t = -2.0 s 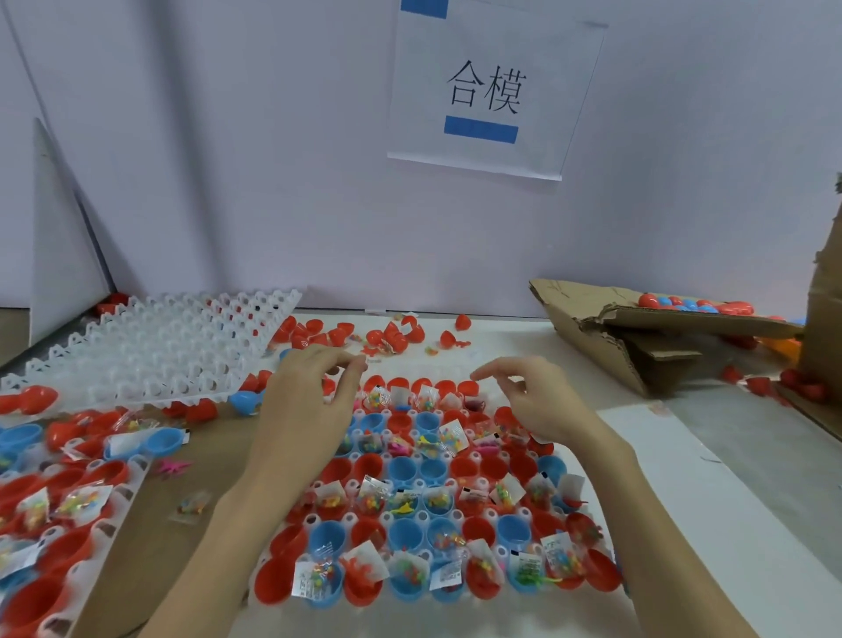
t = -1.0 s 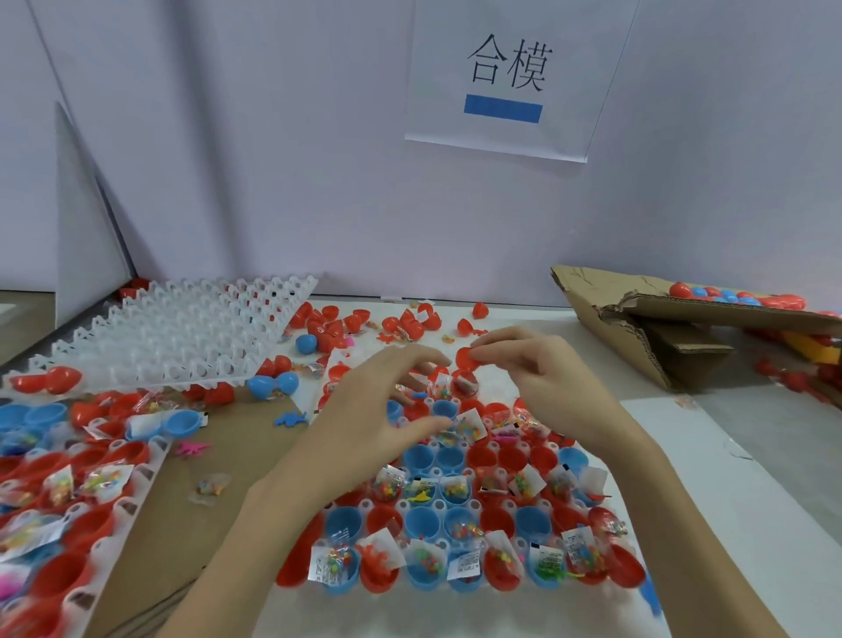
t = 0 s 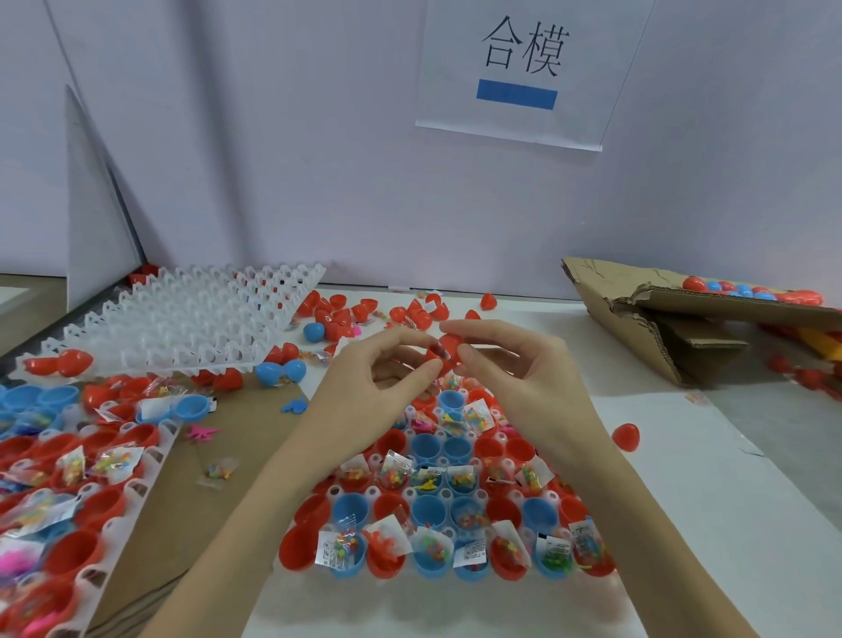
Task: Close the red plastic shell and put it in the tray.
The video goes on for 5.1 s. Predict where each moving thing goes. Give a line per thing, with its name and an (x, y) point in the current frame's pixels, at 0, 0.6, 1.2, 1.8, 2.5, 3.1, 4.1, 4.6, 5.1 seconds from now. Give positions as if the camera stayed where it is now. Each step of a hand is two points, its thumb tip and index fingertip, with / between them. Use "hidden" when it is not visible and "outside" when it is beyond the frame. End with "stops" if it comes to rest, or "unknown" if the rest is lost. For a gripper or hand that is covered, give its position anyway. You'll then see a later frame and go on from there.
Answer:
red plastic egg shell: (445, 351) (436, 348) (430, 341) (439, 337) (449, 345) (452, 358) (453, 360) (446, 345) (485, 335)
left hand: (437, 363)/(441, 343) (445, 363)/(440, 318) (441, 358)/(430, 310) (440, 357)/(438, 303) (455, 365)/(453, 317) (463, 382)/(461, 329) (458, 381)/(459, 329) (442, 348)/(455, 334) (363, 298)/(400, 301)
right hand: (459, 345)/(446, 322) (450, 351)/(447, 324) (450, 349)/(445, 319) (455, 334)/(438, 324) (472, 312)/(404, 329) (456, 331)/(396, 352) (463, 330)/(408, 352) (458, 335)/(411, 354) (498, 338)/(453, 333)

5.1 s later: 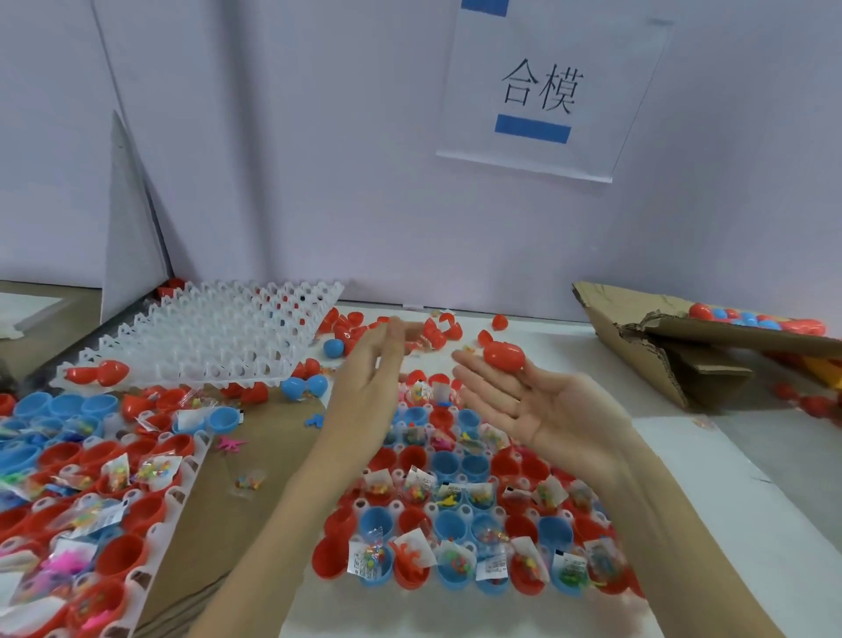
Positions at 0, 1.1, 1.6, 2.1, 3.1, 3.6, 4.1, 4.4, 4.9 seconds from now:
red plastic egg shell: hidden (489, 392) (490, 392) (491, 386) (478, 369) (464, 369) (469, 365) stops
left hand: (395, 321)/(425, 322) (390, 346)/(407, 358) (389, 340)/(408, 358) (394, 340)/(416, 367) (467, 382)/(466, 365) (461, 374)/(452, 355) (464, 377)/(459, 350) (461, 371)/(453, 351) (462, 367)/(460, 343)
right hand: (516, 360)/(473, 354) (583, 359)/(564, 352) (498, 369)/(481, 374) (512, 356)/(498, 385) (516, 346)/(487, 358) (471, 379)/(471, 348) (478, 372)/(477, 346) (468, 386)/(469, 336) (479, 374)/(477, 339)

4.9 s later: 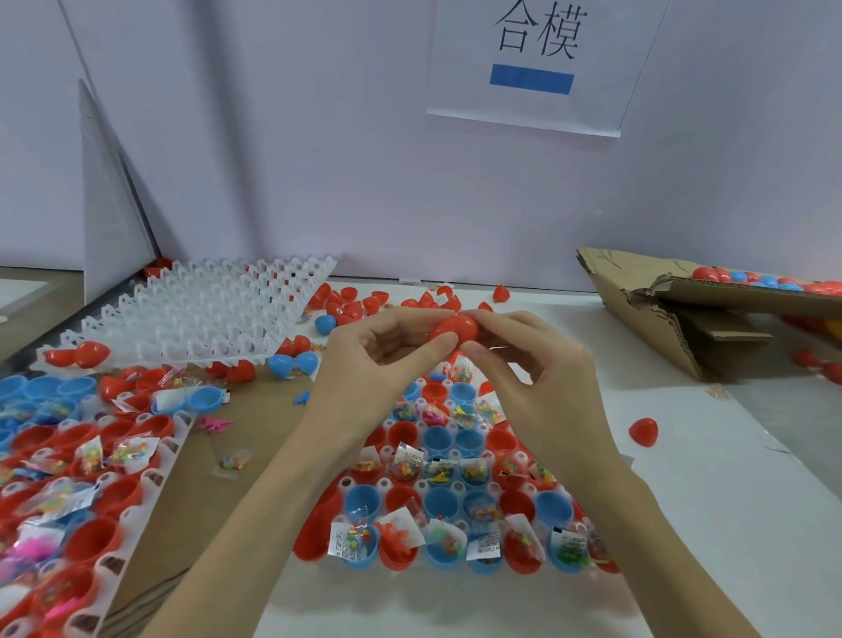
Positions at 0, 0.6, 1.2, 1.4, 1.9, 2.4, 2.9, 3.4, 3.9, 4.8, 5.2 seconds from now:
red plastic egg shell: (454, 330) (467, 341) (461, 343) (463, 345) (471, 352) (478, 339) (468, 340) (476, 333) (477, 334) (465, 321) (471, 324)
left hand: (451, 338)/(450, 313) (473, 354)/(458, 337) (466, 355)/(450, 338) (468, 359)/(455, 333) (475, 363)/(464, 337) (487, 350)/(462, 319) (488, 355)/(462, 320) (481, 347)/(466, 325) (480, 346)/(468, 326) (472, 337)/(457, 305) (478, 342)/(461, 310)
right hand: (469, 345)/(467, 307) (451, 364)/(468, 326) (440, 374)/(456, 327) (444, 371)/(458, 325) (444, 377)/(462, 334) (453, 366)/(474, 315) (449, 366)/(475, 310) (464, 353)/(478, 309) (467, 354)/(481, 306) (490, 328)/(488, 294) (503, 317)/(489, 298)

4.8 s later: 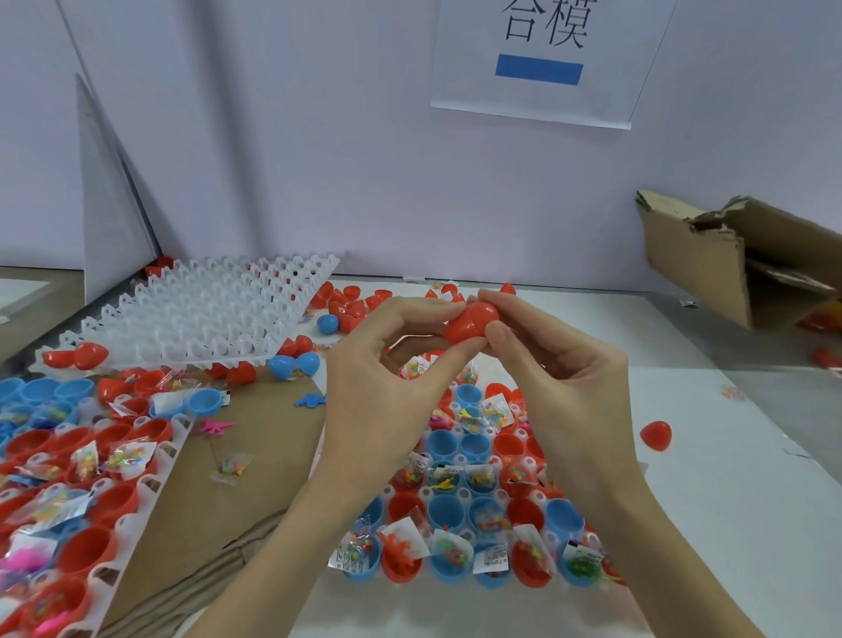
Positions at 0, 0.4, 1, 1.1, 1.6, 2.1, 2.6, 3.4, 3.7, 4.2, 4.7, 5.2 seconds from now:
red plastic egg shell: (471, 322) (477, 326) (473, 332) (472, 336) (467, 346) (476, 345) (474, 345) (463, 346) (483, 336) stops
left hand: (478, 339)/(462, 306) (484, 344)/(467, 310) (481, 349)/(467, 314) (480, 350)/(467, 315) (471, 359)/(462, 324) (485, 358)/(470, 324) (489, 362)/(471, 319) (482, 362)/(463, 326) (487, 359)/(472, 308) (490, 366)/(485, 313) (486, 340)/(475, 308) (480, 349)/(475, 313)
right hand: (497, 330)/(495, 294) (511, 318)/(496, 298) (493, 322)/(482, 315) (493, 324)/(479, 317) (485, 339)/(475, 322) (487, 343)/(479, 323) (481, 345)/(477, 335) (472, 345)/(470, 337) (491, 326)/(437, 333) (503, 326)/(456, 337) (497, 313)/(438, 332) (500, 328)/(446, 341)

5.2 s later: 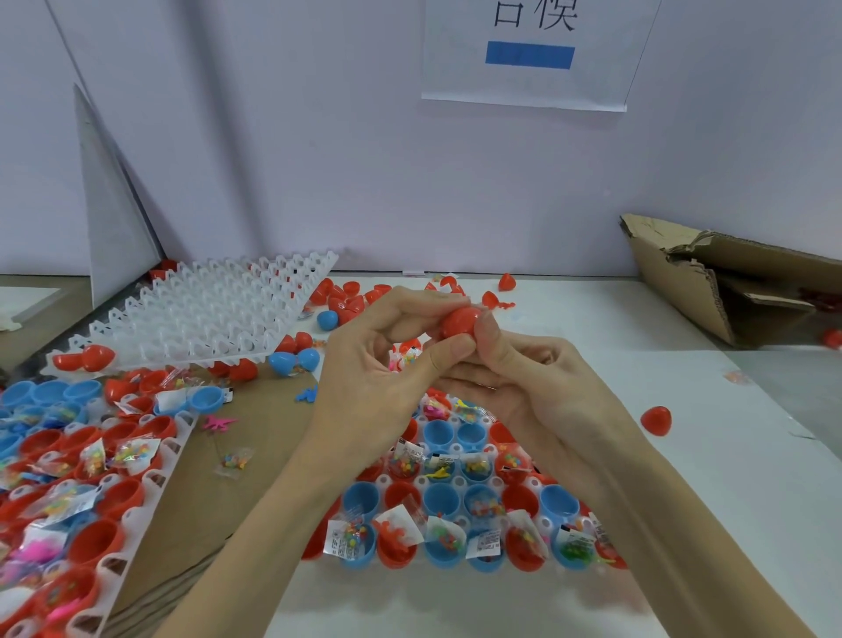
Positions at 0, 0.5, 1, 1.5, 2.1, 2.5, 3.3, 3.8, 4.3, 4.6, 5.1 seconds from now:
red plastic egg shell: (463, 324) (470, 319) (648, 209) (811, 231) hidden hidden hidden hidden hidden hidden hidden
red plastic egg shell: hidden hidden (554, 387) (554, 387) (560, 391) (536, 357) (479, 335) (489, 358) (467, 348) (458, 335) (463, 325)
left hand: (465, 338)/(461, 302) (429, 319)/(444, 284) (370, 320)/(386, 311) (385, 334)/(402, 328) (395, 339)/(409, 337) (470, 371)/(473, 333) (475, 367)/(471, 324) (484, 385)/(484, 362) (463, 360)/(463, 355) (453, 346)/(445, 328) (443, 336)/(447, 313)
right hand: (483, 316)/(433, 331) (463, 340)/(466, 286) (648, 213)/(617, 204) (603, 281)/(575, 273) (552, 365)/(543, 365) (542, 330)/(537, 332) (480, 329)/(483, 309) (478, 363)/(479, 339) (474, 342)/(464, 329) (462, 341)/(461, 316) (462, 332)/(463, 305)

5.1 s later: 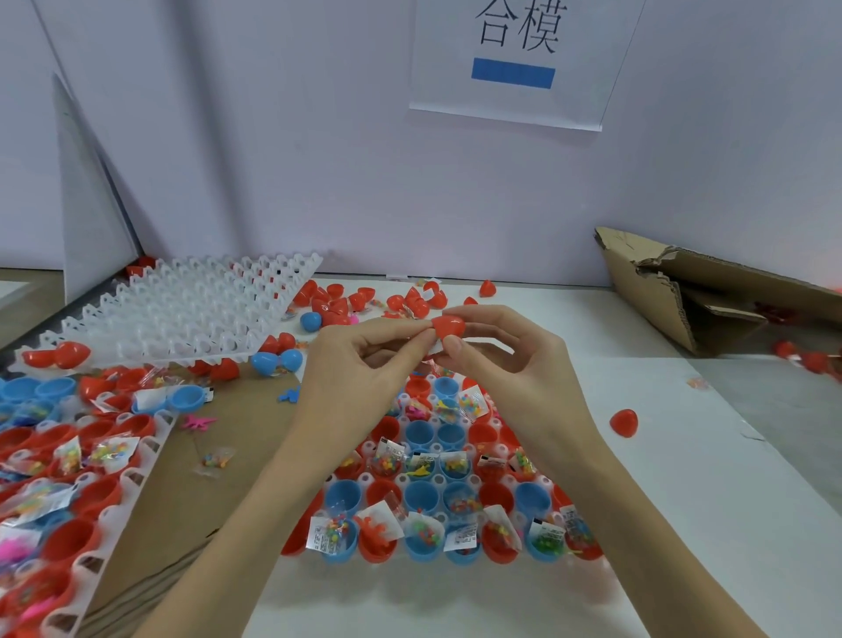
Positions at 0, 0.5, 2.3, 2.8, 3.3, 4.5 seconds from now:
red plastic egg shell: (446, 329) (444, 329) (457, 336) (456, 337) (454, 338) (743, 240)
right hand: (444, 335)/(446, 309) (446, 334)/(453, 309) (456, 352)/(468, 303) unknown

